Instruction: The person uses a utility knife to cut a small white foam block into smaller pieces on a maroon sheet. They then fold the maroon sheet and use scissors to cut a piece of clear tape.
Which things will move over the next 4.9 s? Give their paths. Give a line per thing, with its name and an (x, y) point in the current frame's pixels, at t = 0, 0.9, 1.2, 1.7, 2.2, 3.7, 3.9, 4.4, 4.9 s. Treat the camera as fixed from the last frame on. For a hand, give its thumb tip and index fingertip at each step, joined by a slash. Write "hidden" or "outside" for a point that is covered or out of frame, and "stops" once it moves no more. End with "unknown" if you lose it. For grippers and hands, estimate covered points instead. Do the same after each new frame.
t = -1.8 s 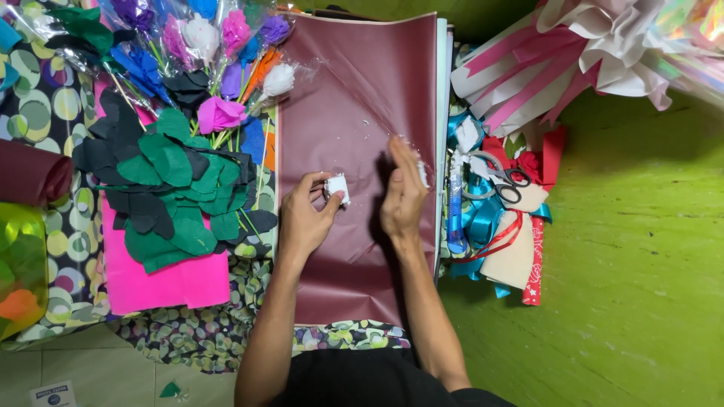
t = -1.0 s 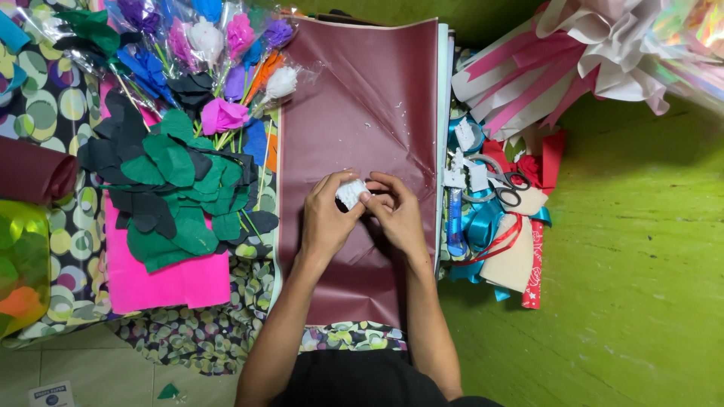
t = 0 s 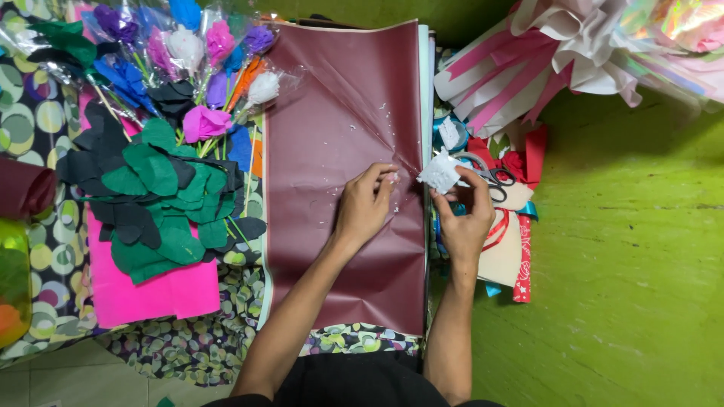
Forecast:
white foam block: (440, 173) (467, 175) (476, 177) (478, 181) (473, 177) (468, 172) (471, 172) (477, 160) (477, 160)
left hand: (389, 179)/(396, 169) (472, 167)/(466, 148) (440, 166)/(463, 150) (482, 175)/(477, 157) (472, 177)/(475, 157) (426, 165)/(447, 159) (436, 176)/(436, 184) (425, 185)/(408, 165) (430, 186)/(420, 179)
right hand: (434, 191)/(460, 171) (454, 190)/(489, 166) (470, 195)/(501, 175) (464, 190)/(488, 185) (478, 181)/(489, 170) (469, 185)/(480, 161) (468, 183)/(483, 160) (451, 174)/(450, 165) (429, 153)/(434, 149)

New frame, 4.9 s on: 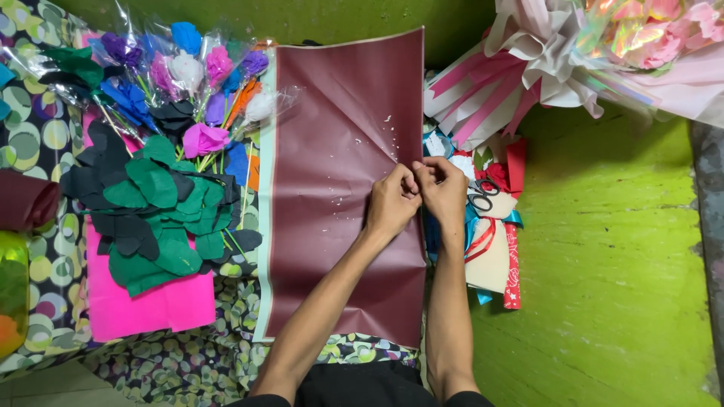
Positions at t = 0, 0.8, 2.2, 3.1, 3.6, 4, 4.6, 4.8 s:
maroon wrapping sheet: (348, 188) (474, 163) (375, 132) (327, 192) (304, 218) (304, 219) (308, 226) (314, 212)
left hand: (418, 196)/(408, 189) (411, 186)/(410, 166) (350, 228)/(314, 240) (154, 230)/(151, 236) (146, 254)/(92, 238) (143, 257)/(136, 238) (148, 291)/(143, 278) (156, 290)/(142, 274)
right hand: (416, 165)/(421, 161) (565, 176)/(567, 160) (333, 188)/(330, 177) (507, 129)/(485, 155) (451, 171)/(444, 195) (463, 169)/(471, 169) (462, 181)/(464, 167) (505, 143)/(507, 134)

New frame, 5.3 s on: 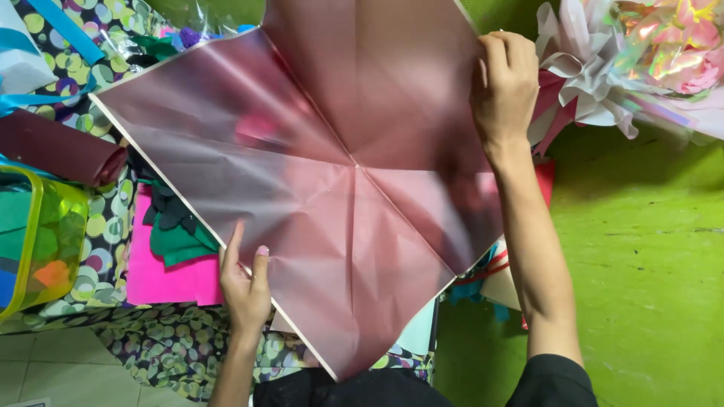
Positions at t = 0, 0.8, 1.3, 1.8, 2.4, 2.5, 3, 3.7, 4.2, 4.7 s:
maroon wrapping sheet: (356, 165) (360, 147) (366, 143) (360, 139) (359, 120) (357, 120) (362, 127) (369, 128) (367, 132) (374, 135)
left hand: (260, 249)/(237, 223) (271, 257)/(278, 257) (333, 242)/(328, 244) (345, 236)/(358, 216) (344, 216)/(353, 199) (340, 217)/(347, 201) (310, 265)/(346, 235) (309, 240)/(324, 229) (310, 218)/(305, 217) (305, 219)/(293, 232)
right hand: (484, 55)/(484, 41) (374, 182)/(373, 161) (376, 176)/(374, 160) (372, 163)/(370, 148) (398, 294)/(378, 228) (399, 286)/(379, 228) (413, 246)/(404, 231) (429, 238)/(423, 240) (431, 216)/(445, 234) (431, 205)/(451, 225)

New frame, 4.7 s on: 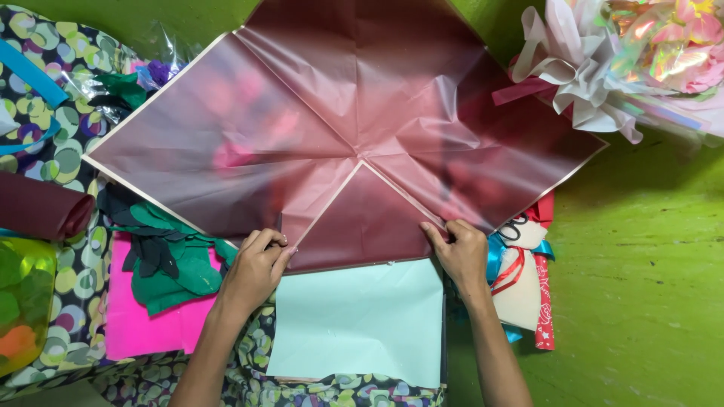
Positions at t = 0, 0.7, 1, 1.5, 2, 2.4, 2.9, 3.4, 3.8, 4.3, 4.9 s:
left hand: (293, 250)/(281, 265) (354, 247)/(350, 221) (353, 248)/(347, 221) (352, 253)/(348, 220) (344, 218)/(341, 198) (343, 198)/(335, 172) (368, 222)/(366, 191) (354, 234)/(344, 201) (339, 230)/(338, 199) (337, 224)/(339, 195) (326, 215)/(330, 191)
right hand: (426, 225)/(449, 244) (416, 233)/(434, 241) (415, 232)/(431, 236) (422, 233)/(428, 216) (352, 242)/(352, 214) (351, 256)/(353, 221) (354, 258)/(356, 225) (379, 257)/(379, 223) (377, 260)/(379, 224) (375, 262)/(387, 224) (346, 254)/(352, 216)

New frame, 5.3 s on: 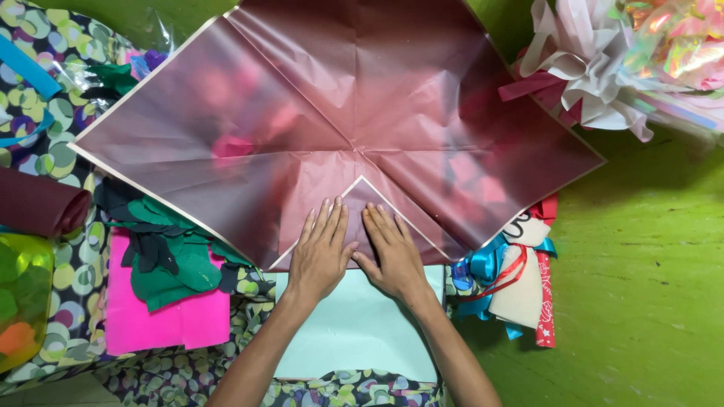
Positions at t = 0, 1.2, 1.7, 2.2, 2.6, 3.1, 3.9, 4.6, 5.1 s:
roll of tape: hidden hidden hidden hidden hidden hidden (503, 232) (455, 239) (371, 240)
left hand: (359, 242)/(347, 207) (376, 236)/(360, 200) (346, 235)/(333, 199) (344, 232)/(335, 196) (345, 232)/(339, 197) (371, 248)/(362, 209) (371, 248)/(362, 210) (369, 247)/(359, 213) (347, 246)/(341, 222)
right hand: (352, 254)/(362, 212) (382, 244)/(384, 209) (379, 251)/(386, 211) (378, 253)/(387, 212) (376, 254)/(388, 212) (416, 248)/(417, 240) (480, 241)/(487, 238) (467, 264)/(470, 257) (389, 262)/(385, 262)

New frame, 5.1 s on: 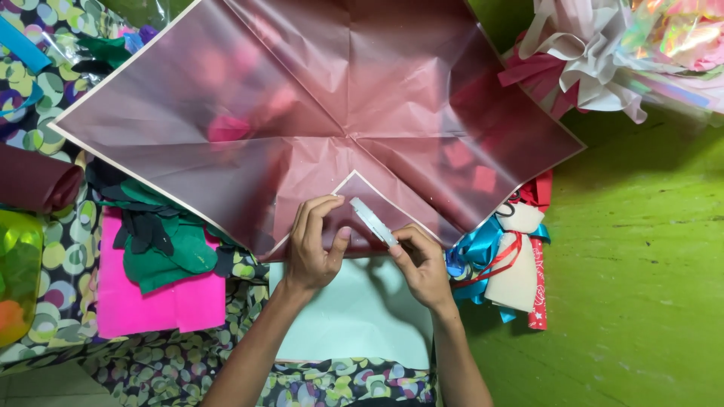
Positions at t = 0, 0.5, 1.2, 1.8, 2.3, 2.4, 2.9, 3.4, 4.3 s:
roll of tape: (372, 222) (384, 224) (316, 219) (334, 227) (331, 213) (334, 209) (343, 210) (396, 236) (403, 240)
black-handled scissors: (502, 205) (502, 205) (502, 205) (508, 206) (580, 255) (583, 255) (576, 247) (442, 171) (438, 163)
left hand: (349, 226)/(343, 202) (351, 229)/(343, 239) (302, 239)/(323, 242) (317, 242)/(341, 245) (328, 239)/(342, 204) (333, 236)/(344, 194) (336, 219)/(354, 196) (384, 255)/(410, 241) (391, 255)/(418, 236)
right hand: (391, 243)/(386, 244) (416, 241)/(397, 244) (499, 221)/(494, 219) (513, 212)/(519, 202) (578, 277)/(597, 279) (574, 277)/(597, 278) (565, 266)/(565, 258) (424, 188)/(415, 188) (429, 179)/(413, 185)

